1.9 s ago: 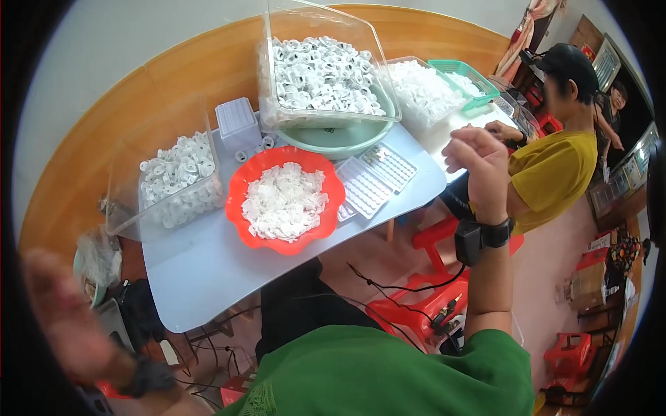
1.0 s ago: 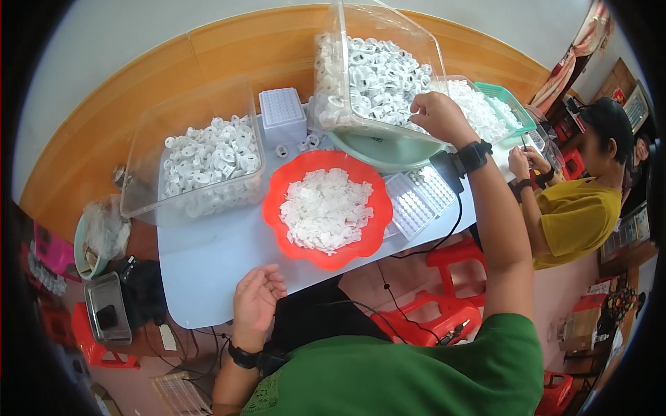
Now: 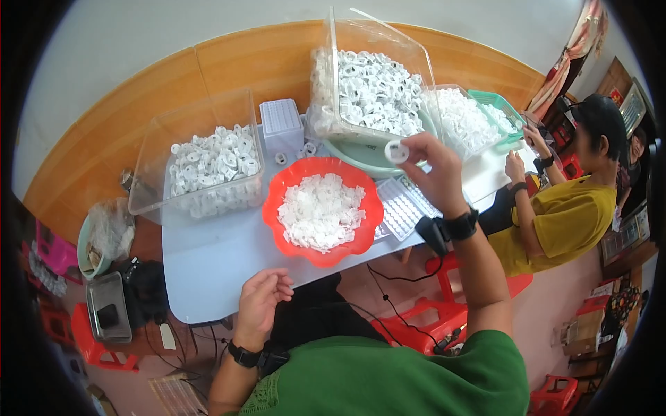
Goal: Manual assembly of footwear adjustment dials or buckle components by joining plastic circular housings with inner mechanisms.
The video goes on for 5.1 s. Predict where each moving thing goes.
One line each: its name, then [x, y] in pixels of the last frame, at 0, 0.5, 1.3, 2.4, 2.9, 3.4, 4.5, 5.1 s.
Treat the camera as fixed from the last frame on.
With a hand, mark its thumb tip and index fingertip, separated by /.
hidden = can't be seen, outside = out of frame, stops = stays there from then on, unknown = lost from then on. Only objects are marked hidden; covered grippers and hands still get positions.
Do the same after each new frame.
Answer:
white round plastic housing: [396, 152] [332, 261] [326, 258] [291, 263] [296, 262] [307, 270] [332, 289] [298, 279]
small silver button cell: hidden hidden hidden hidden hidden [429, 215] [333, 289] [298, 282]
left hand: [271, 274]/[284, 271] [305, 248]/[331, 249] [310, 257]/[325, 244] [276, 261]/[291, 254] [281, 263]/[297, 252] [295, 271]/[308, 260] [324, 289]/[335, 277] [287, 279]/[299, 271]
right hand: [403, 162]/[404, 145] [351, 264]/[338, 257] [332, 274]/[324, 251] [422, 183]/[421, 181] [426, 185]/[428, 182] [429, 207]/[430, 202] [342, 290]/[341, 275] [433, 179]/[432, 179]

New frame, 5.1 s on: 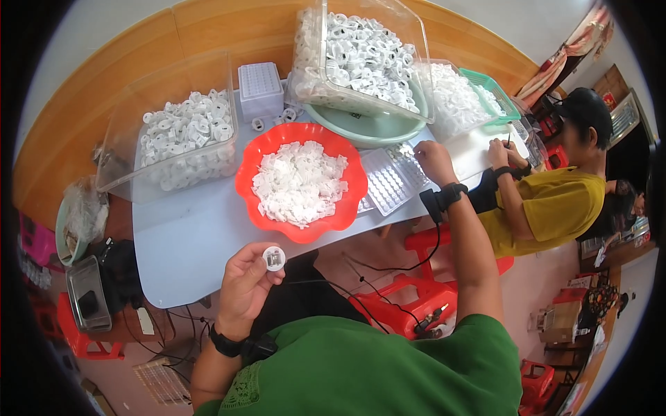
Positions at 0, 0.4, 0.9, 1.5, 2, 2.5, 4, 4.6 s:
white round plastic housing: [274, 258] [277, 254] [286, 254] [288, 260] [289, 262] [291, 265] [296, 266] [299, 267]
small silver button cell: [274, 261] [277, 257] [287, 256] [287, 263] hidden hidden hidden hidden
small silver button cell: hidden hidden [401, 175] [296, 258] [290, 262] [291, 264] hidden hidden
left hand: [262, 257]/[274, 249] [265, 253]/[277, 244] [273, 254]/[286, 243] [276, 262]/[286, 248] [280, 263]/[289, 252] [284, 264]/[292, 255] [290, 264]/[298, 255] [293, 267]/[299, 257]
right hand: [418, 153]/[416, 154] [412, 153]/[412, 153] [410, 164]/[408, 160] [303, 257]/[299, 252] [301, 265]/[298, 259] [305, 267]/[298, 261] [303, 263]/[306, 258] [301, 264]/[311, 258]

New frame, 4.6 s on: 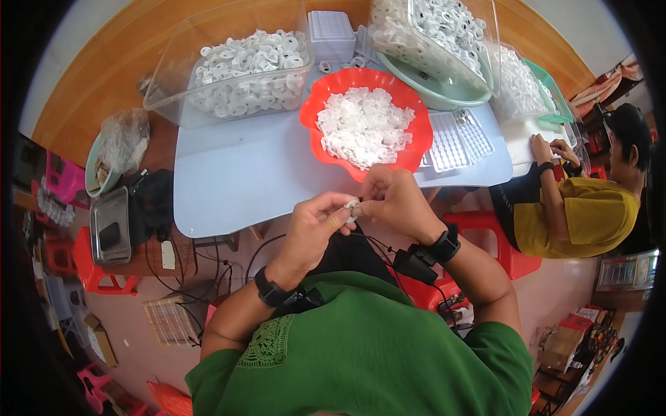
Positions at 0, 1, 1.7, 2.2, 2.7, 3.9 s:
white round plastic housing: [353, 210] [356, 216] [358, 221] [335, 207] [314, 193] [318, 195]
left hand: [346, 208]/[355, 199] [353, 222]/[360, 206] [365, 229]/[369, 214] [326, 202]/[342, 192] [301, 190]/[315, 185] [308, 192]/[320, 185]
right hand: [355, 207]/[366, 202] [364, 230]/[366, 224] [369, 230]/[370, 224] [396, 216]/[400, 207] [412, 152]/[410, 149] [396, 131]/[393, 131]

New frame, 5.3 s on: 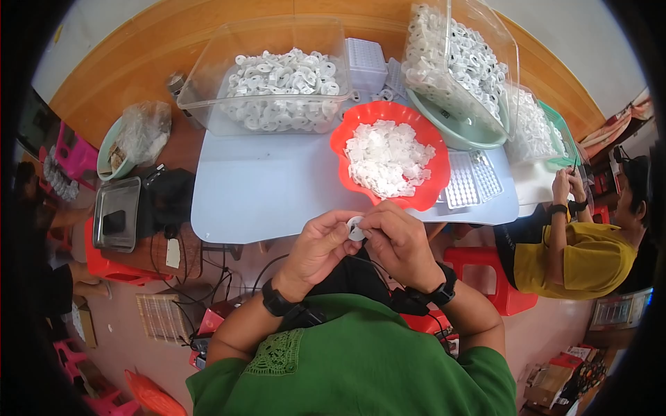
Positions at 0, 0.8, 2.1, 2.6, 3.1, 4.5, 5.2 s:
white round plastic housing: [356, 228] [356, 229] [353, 228] [352, 192] hidden hidden hidden
white round plastic housing: hidden hidden hidden hidden hidden [363, 231] [345, 219]
small translucent plastic cover: [358, 226] [356, 227] [353, 227] [352, 191] hidden hidden hidden
left hand: [344, 226]/[359, 214] [351, 230]/[361, 214] [350, 231]/[357, 215] [351, 192]/[360, 182] [334, 177]/[352, 177] [358, 237]/[365, 215] [333, 217]/[347, 208]
right hand: [369, 229]/[367, 224] [362, 230]/[368, 224] [363, 235]/[361, 226] [406, 228]/[405, 218] [481, 89]/[479, 87] [374, 231]/[370, 237] [493, 176]/[492, 175]

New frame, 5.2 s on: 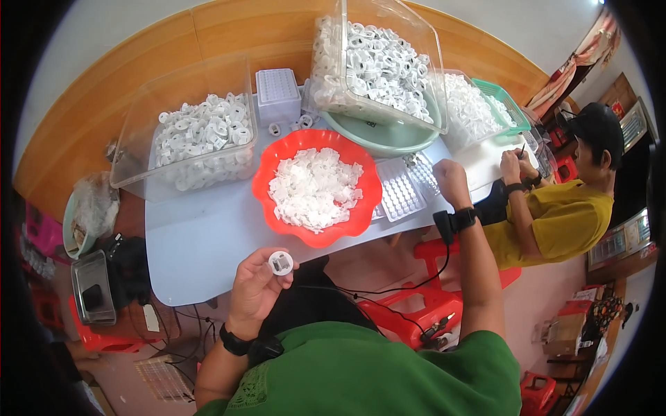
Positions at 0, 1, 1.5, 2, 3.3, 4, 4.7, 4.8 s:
white round plastic housing: [281, 263] [300, 264] [308, 280] [317, 281] [288, 263] [302, 277] stops
small silver button cell: hidden [373, 229] [308, 282] [319, 281] [289, 266] [302, 280] hidden hidden
small silver button cell: hidden hidden hidden hidden hidden [315, 273] [301, 277] [301, 277]
left hand: [268, 265]/[282, 250] [287, 263]/[302, 256] [300, 279]/[311, 269] [311, 280]/[320, 271] [275, 260]/[292, 253] [294, 280]/[303, 266] stops
right hand: [435, 172]/[433, 170] [382, 228]/[382, 222] [318, 281]/[321, 279] [322, 282]/[328, 272] [447, 156]/[445, 155] [325, 276]/[322, 267] [312, 277]/[308, 272] [312, 276]/[308, 272]

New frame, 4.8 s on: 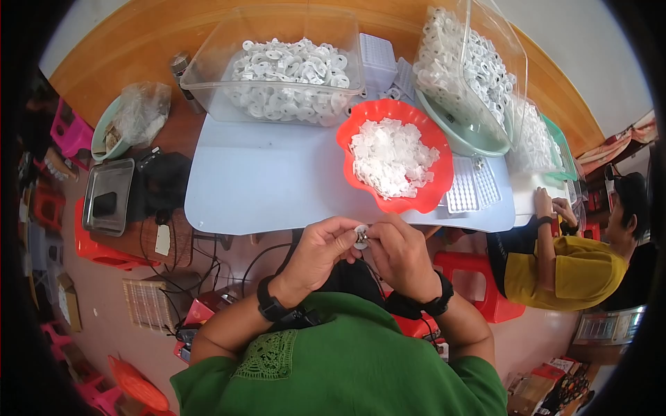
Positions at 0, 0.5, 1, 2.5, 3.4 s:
left hand: [353, 233]/[364, 228] [356, 237]/[365, 233] [358, 237]/[367, 231] [373, 253]/[380, 234] [372, 250]/[378, 238]
right hand: [373, 239]/[374, 234] [372, 242]/[375, 240] [373, 238]/[375, 235] [378, 253]/[380, 246] [376, 256]/[379, 248]

